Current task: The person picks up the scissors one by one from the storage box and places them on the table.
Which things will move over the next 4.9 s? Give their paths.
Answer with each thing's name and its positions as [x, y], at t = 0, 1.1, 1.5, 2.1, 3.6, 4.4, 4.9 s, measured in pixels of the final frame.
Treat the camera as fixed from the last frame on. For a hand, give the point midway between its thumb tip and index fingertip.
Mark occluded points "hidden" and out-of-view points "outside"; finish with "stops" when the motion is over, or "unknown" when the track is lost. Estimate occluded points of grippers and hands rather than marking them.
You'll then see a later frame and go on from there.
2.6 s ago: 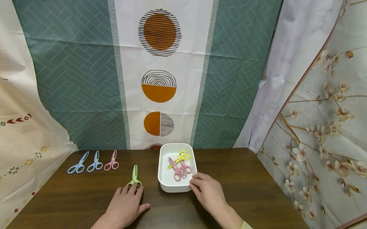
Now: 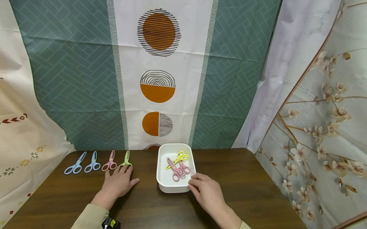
left hand: [133, 174] [133, 173] [134, 172] [146, 170] [177, 171] stops

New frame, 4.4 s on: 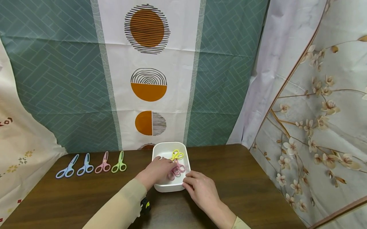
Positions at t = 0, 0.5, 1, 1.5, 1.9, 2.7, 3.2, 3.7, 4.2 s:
pink scissors: [172, 172] [172, 172] [173, 172] [173, 171] [172, 168] [162, 171] [151, 179] [137, 188] [135, 195]
left hand: [172, 173] [171, 172] [170, 169] [170, 168] [168, 165] [155, 169] [145, 177] [134, 186] [131, 193]

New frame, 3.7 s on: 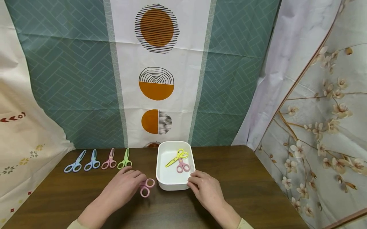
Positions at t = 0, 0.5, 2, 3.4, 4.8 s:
pink scissors: [144, 185] [141, 192] [138, 195] [140, 188] [140, 181]
left hand: [140, 183] [137, 190] [135, 190] [149, 210] [149, 203]

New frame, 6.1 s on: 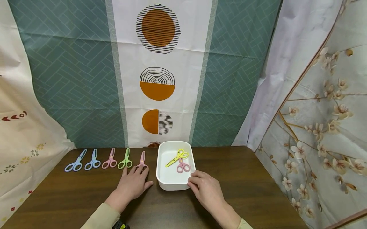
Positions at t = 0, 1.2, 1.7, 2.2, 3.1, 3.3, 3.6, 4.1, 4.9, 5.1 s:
left hand: [149, 176] [148, 171] [148, 168] [149, 161] [171, 163] stops

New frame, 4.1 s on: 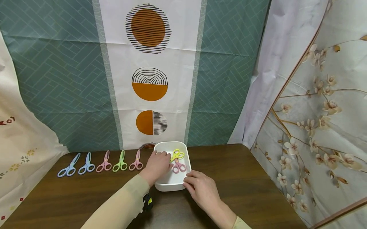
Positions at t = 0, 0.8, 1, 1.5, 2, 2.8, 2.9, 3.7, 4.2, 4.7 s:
yellow scissors: [174, 156] [174, 156] [174, 156] [175, 156] [175, 156] [175, 155] [175, 155] [174, 154] [169, 159] [162, 165]
left hand: [168, 162] [169, 163] [168, 163] [167, 161] [167, 161] [166, 160] [167, 160] [167, 162] [161, 167] [154, 174]

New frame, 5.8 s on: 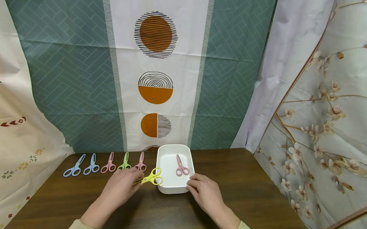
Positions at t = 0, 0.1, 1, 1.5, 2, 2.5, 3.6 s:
yellow scissors: [149, 179] [147, 179] [137, 192] [135, 195] [133, 196] [133, 196] [130, 192]
left hand: [139, 185] [138, 185] [128, 194] [125, 196] [124, 194] [125, 190] [143, 203]

